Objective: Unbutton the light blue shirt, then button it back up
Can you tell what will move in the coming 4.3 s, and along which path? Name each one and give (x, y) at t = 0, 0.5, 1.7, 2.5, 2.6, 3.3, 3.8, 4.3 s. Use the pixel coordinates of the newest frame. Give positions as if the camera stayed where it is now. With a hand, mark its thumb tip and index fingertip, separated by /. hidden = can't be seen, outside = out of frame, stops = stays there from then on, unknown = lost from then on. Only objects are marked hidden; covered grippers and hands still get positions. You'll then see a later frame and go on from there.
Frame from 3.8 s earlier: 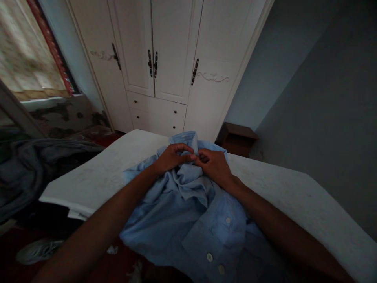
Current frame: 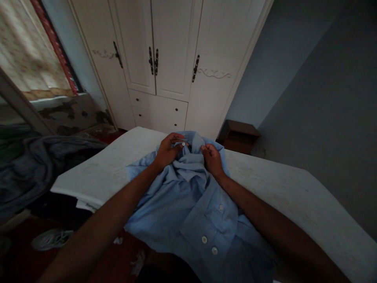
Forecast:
light blue button-up shirt: (188, 200) (192, 202) (180, 179) (199, 200) (200, 203) (193, 198) (190, 193) (194, 195)
left hand: (185, 145)/(184, 138) (197, 167)/(196, 135) unknown
right hand: (202, 146)/(201, 151) (203, 137)/(204, 142) (225, 128)/(228, 129) (254, 176)/(251, 186) (271, 192)/(270, 205) (239, 175)/(228, 168) (200, 167)/(203, 167) (218, 159)/(218, 161)

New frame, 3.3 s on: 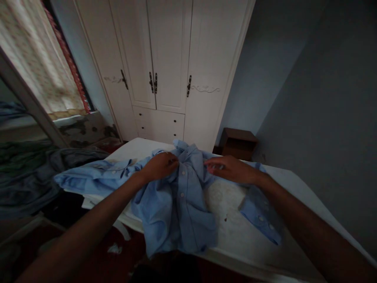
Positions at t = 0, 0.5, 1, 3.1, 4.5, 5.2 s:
left hand: (178, 164)/(180, 164) (181, 161)/(181, 156) (194, 165)/(196, 165) (188, 161)/(189, 165) (196, 174)/(196, 176) (196, 175)/(196, 178)
right hand: (209, 172)/(203, 167) (186, 169)/(188, 169) (198, 161)/(200, 163) (210, 155)/(212, 161) (195, 169)/(202, 175) (195, 172)/(202, 177)

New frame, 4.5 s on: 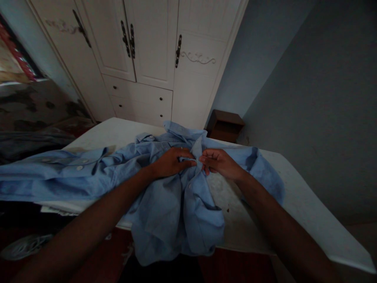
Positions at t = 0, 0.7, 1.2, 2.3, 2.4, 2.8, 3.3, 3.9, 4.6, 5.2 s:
left hand: (196, 164)/(195, 166) (195, 165)/(195, 168) (181, 146)/(178, 152) (191, 176)/(185, 174) (192, 171)/(184, 172) (194, 178)/(187, 172) (194, 174)/(191, 176) (193, 171)/(190, 174) (190, 168)/(188, 172) (192, 167)/(189, 171)
right hand: (196, 160)/(203, 165) (194, 162)/(201, 167) (208, 150)/(213, 155) (197, 168)/(198, 173) (192, 172)/(196, 174) (192, 172)/(193, 173) (195, 167)/(199, 172) (194, 169)/(196, 172) (192, 166)/(195, 169) (193, 163)/(194, 166)

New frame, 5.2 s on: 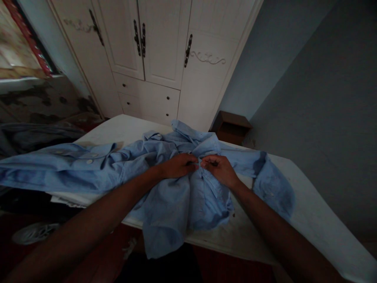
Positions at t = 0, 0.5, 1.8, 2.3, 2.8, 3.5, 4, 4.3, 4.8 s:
left hand: (198, 167)/(194, 171) (200, 171)/(196, 172) (198, 172)/(195, 175) (197, 173)/(196, 175) (198, 174)/(195, 176) (200, 163)/(191, 168) (201, 162)/(188, 167) (202, 162)/(197, 161) (195, 167)/(195, 166)
right hand: (200, 163)/(200, 166) (200, 165)/(201, 170) (203, 171)/(208, 177) (202, 174)/(207, 178) (204, 173)/(206, 177) (200, 167)/(203, 171) (200, 167)/(200, 168) (199, 163)/(204, 168) (198, 164)/(201, 169)

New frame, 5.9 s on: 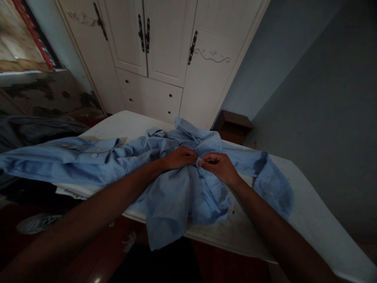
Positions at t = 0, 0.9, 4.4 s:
light blue button-up shirt: (181, 178) (181, 179) (186, 195)
left hand: (194, 162)/(193, 166) (199, 166)/(195, 167) (138, 181)/(139, 138)

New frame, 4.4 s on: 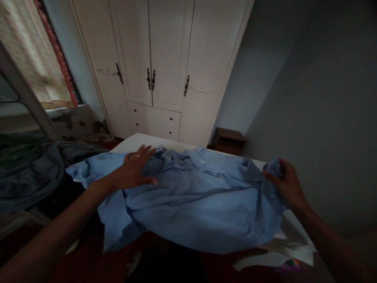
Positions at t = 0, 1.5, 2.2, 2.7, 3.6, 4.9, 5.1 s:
light blue button-up shirt: (188, 195) (144, 154) (133, 173) (140, 171) stops
left hand: (155, 178)/(155, 150) (127, 96)/(132, 95) (164, 169)/(165, 158) (199, 180)/(202, 178) (200, 185)/(203, 184) stops

